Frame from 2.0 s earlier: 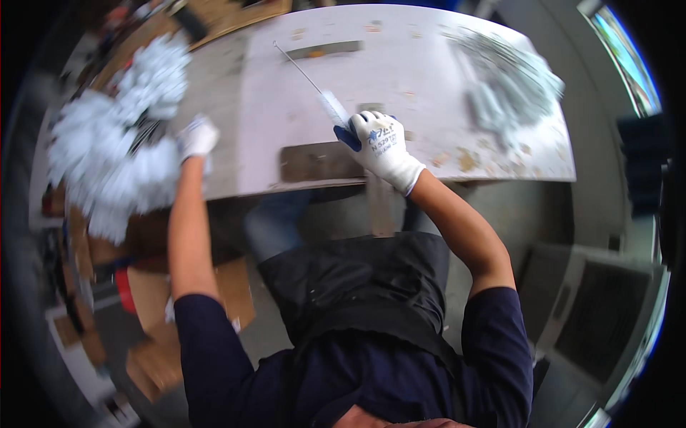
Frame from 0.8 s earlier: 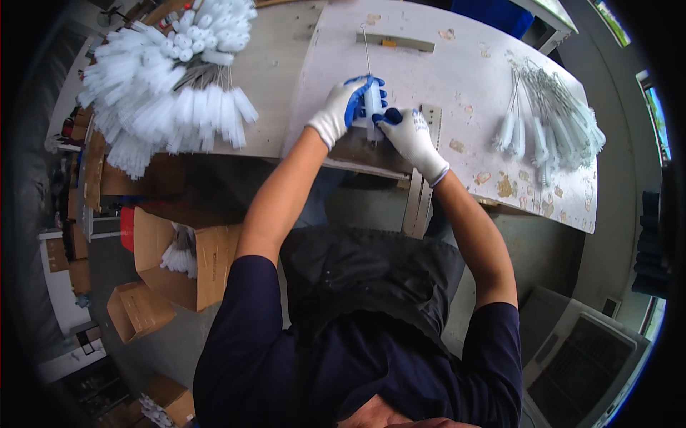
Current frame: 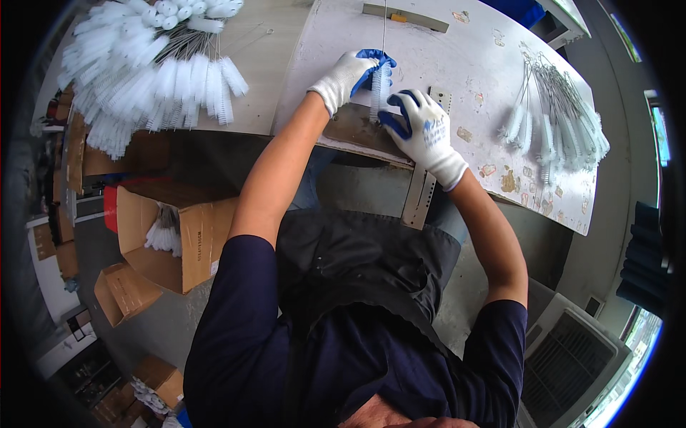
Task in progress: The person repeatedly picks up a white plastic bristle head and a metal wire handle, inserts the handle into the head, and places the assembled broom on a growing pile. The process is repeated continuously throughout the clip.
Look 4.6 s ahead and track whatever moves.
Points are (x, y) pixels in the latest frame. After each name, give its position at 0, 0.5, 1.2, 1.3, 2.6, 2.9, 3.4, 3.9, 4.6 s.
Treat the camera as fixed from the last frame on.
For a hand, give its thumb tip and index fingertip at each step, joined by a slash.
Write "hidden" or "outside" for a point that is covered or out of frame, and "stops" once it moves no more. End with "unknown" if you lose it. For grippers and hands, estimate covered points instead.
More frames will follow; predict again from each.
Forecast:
white bristle brush with wire handle: (525, 131) (525, 131) (515, 137) (519, 143) (558, 149) hidden hidden hidden hidden
white bristle brush with wire handle: (381, 91) (390, 82) hidden hidden (416, 112) (402, 132) (376, 171) (356, 142) (340, 121)
white bristle brush with wire handle: (512, 123) (512, 123) (504, 134) (507, 140) hidden hidden hidden hidden hidden
left hand: (378, 63)/(392, 64) (394, 68)/(403, 73) (513, 110)/(516, 109) (513, 109)/(517, 111) (526, 86)/(534, 72) (353, 126)/(353, 111) (376, 165)/(382, 171) (332, 155)/(335, 151) (310, 105)/(318, 98)
right hand: (385, 124)/(392, 104) (381, 127)/(377, 117) (363, 126)/(348, 120) (362, 126)/(348, 121) (361, 129)/(347, 118) (378, 133)/(379, 130) (374, 128)/(386, 135) (386, 134)/(394, 128) (374, 132)/(386, 126)

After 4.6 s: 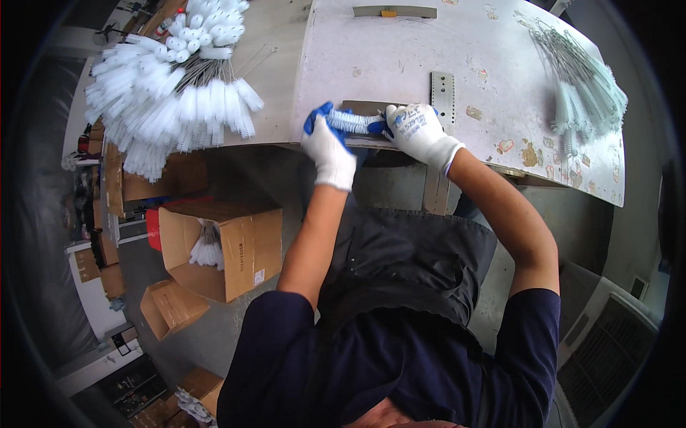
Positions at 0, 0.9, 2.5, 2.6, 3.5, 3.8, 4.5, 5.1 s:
white bristle brush with wire handle: (352, 123) (367, 103) (371, 91) (370, 91) (593, 113) hidden hidden hidden
white bristle brush with wire handle: hidden hidden (209, 80) (209, 80) (348, 113) (378, 101) (391, 85) (385, 94)
left hand: (321, 112)/(328, 105) (322, 63)/(315, 63) (228, 67)/(225, 71) (232, 62)/(229, 67) (337, 63)/(342, 61) (359, 45)/(364, 42) (387, 51)/(399, 51) (385, 57)/(396, 55)
right hand: (386, 128)/(398, 121) (385, 125)/(394, 112) (379, 123)/(390, 111) (380, 123)/(391, 111) (590, 125)/(609, 114) (454, 101)/(463, 99) (389, 84)/(397, 83) (386, 90)/(395, 91)

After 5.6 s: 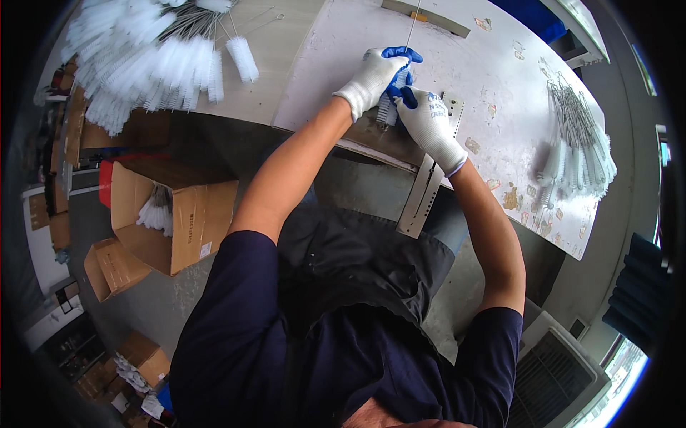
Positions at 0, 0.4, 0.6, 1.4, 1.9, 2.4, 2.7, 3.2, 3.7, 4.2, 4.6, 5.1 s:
white bristle brush with wire handle: (393, 98) (400, 84) (397, 85) (380, 125) (368, 151) (366, 137) (357, 122) (355, 113) (385, 112) (376, 98) (369, 99) (384, 90)
white bristle brush with wire handle: hidden hidden hidden hidden hidden hidden hidden hidden (316, 2) (316, 2) (316, 2) (267, 25)
white bristle brush with wire handle: (242, 59) (242, 59) (242, 59) (242, 59) (242, 59) (242, 59) (242, 59) (242, 59) (242, 59) (242, 59) (276, 47) hidden
left hand: (407, 62)/(420, 63) (412, 62)/(423, 63) (412, 67)/(422, 68) (389, 166)/(395, 169) (356, 158)/(357, 174) (341, 146)/(339, 144) (303, 142)/(307, 129) (316, 80)/(318, 76) (389, 58)/(398, 55) (308, 16)/(299, 19) (282, 24)/(282, 16) (267, 31)/(268, 20)
right hand: (396, 99)/(403, 100) (397, 139)/(385, 107) (389, 132)/(382, 114) (389, 136)/(390, 134) (369, 127)/(393, 138) (386, 144)/(399, 126) (382, 139)/(398, 131) (379, 133)/(396, 130) (379, 143)/(395, 135) (378, 127)/(394, 124) (377, 128)/(388, 124) (394, 115)/(406, 118)

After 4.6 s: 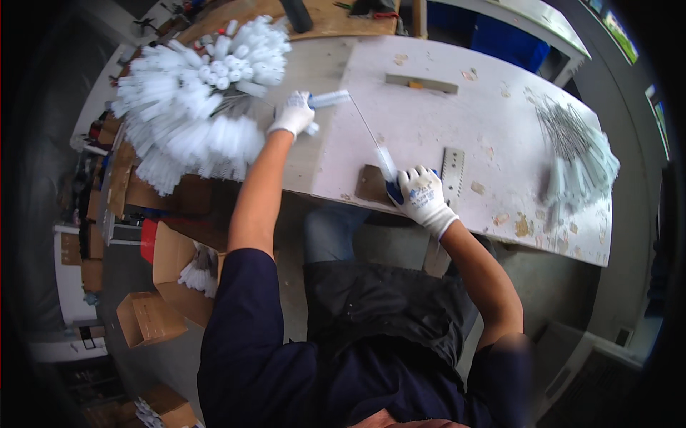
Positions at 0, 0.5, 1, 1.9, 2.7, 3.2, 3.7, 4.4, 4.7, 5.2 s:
white bristle brush with wire handle: (387, 165) (396, 155) (569, 175) hidden hidden hidden hidden hidden hidden hidden
white bristle brush with wire handle: (329, 100) (302, 110) (322, 122) (400, 151) (402, 154) (402, 157) (420, 159) (396, 195) (385, 210) (381, 192)
white bristle brush with wire handle: (308, 126) hidden hidden (280, 134) stops
left hand: (310, 105)/(309, 98) (298, 112)/(297, 102) (289, 120)/(296, 107) (399, 132)/(405, 116) (408, 119)/(415, 124) (411, 126)/(417, 129) (440, 137)/(439, 139) (428, 214)/(440, 216) (388, 214)/(392, 229) (368, 205)/(367, 199)
right hand: (396, 189)/(405, 183) (406, 175)/(416, 175) (570, 189)/(581, 185) (403, 170)/(407, 172) (416, 172)/(409, 169) (417, 187)/(412, 164) (406, 189)/(405, 178) (412, 187)/(416, 189) (395, 182)/(411, 194) (409, 200)/(418, 185)

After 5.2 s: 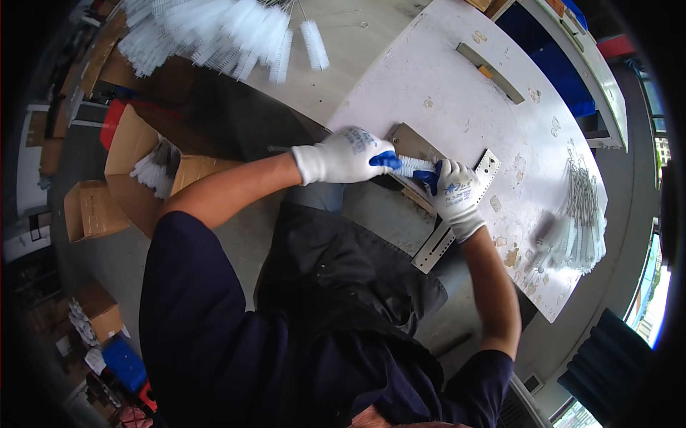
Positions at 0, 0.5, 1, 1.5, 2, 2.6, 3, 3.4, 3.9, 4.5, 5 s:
white bristle brush with wire handle: (414, 167) (409, 141) (411, 132) (426, 128) (425, 132) (438, 118) (568, 217) hidden hidden hidden hidden
white bristle brush with wire handle: (314, 45) (314, 45) (314, 45) (314, 45) (327, 48) (382, 120) (386, 119) (396, 122) (447, 129) (447, 140) (459, 132)
left hand: (384, 168)/(384, 160) (378, 118)/(384, 113) (399, 91)/(404, 87) (437, 88)/(432, 89) (322, 28)/(317, 28) (388, 84)/(388, 80) (388, 81)/(390, 77) (398, 86)/(404, 84) (444, 94)/(454, 90) (455, 110)/(467, 104) (465, 119)/(476, 114)
right hand: (425, 179)/(440, 168) (420, 162)/(435, 165) (417, 160)/(432, 167) (417, 156)/(431, 161) (420, 156)/(433, 161) (431, 160)/(443, 159) (559, 229)/(561, 236) (517, 201)/(523, 203) (437, 147)/(439, 146) (447, 161)/(458, 153) (430, 169)/(433, 157)

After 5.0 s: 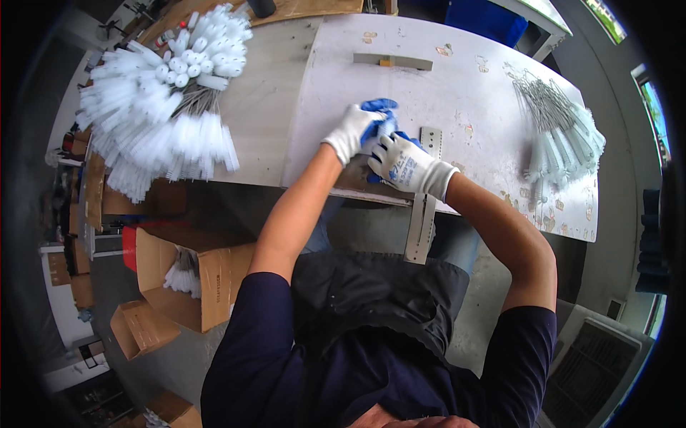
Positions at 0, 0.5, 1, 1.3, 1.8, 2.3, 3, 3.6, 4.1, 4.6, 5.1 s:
white bristle brush with wire handle: (384, 131) (380, 150) (376, 172) (374, 185) (354, 162) (357, 156) (362, 145) (366, 140) (512, 132) hidden hidden
white bristle brush with wire handle: hidden hidden hidden hidden hidden hidden (220, 138) (277, 151) (314, 156) (329, 147) (369, 130)
left hand: (389, 115)/(397, 105) (349, 178)/(349, 173) (402, 196)/(408, 204) (364, 198)/(364, 211) (305, 191)/(301, 177) (331, 120)/(335, 110) (245, 125)/(235, 115) (271, 128)/(274, 127) (310, 125)/(316, 124) (320, 119)/(327, 115) (355, 106)/(372, 97)
right hand: (385, 175)/(382, 163) (379, 169)/(390, 167) (391, 161)/(407, 165) (390, 188)/(396, 167) (376, 176)/(389, 169) (373, 176)/(387, 171) (369, 168)/(384, 166) (375, 164)/(388, 162) (513, 158)/(522, 153) (482, 153)/(488, 150) (372, 149)/(383, 148)

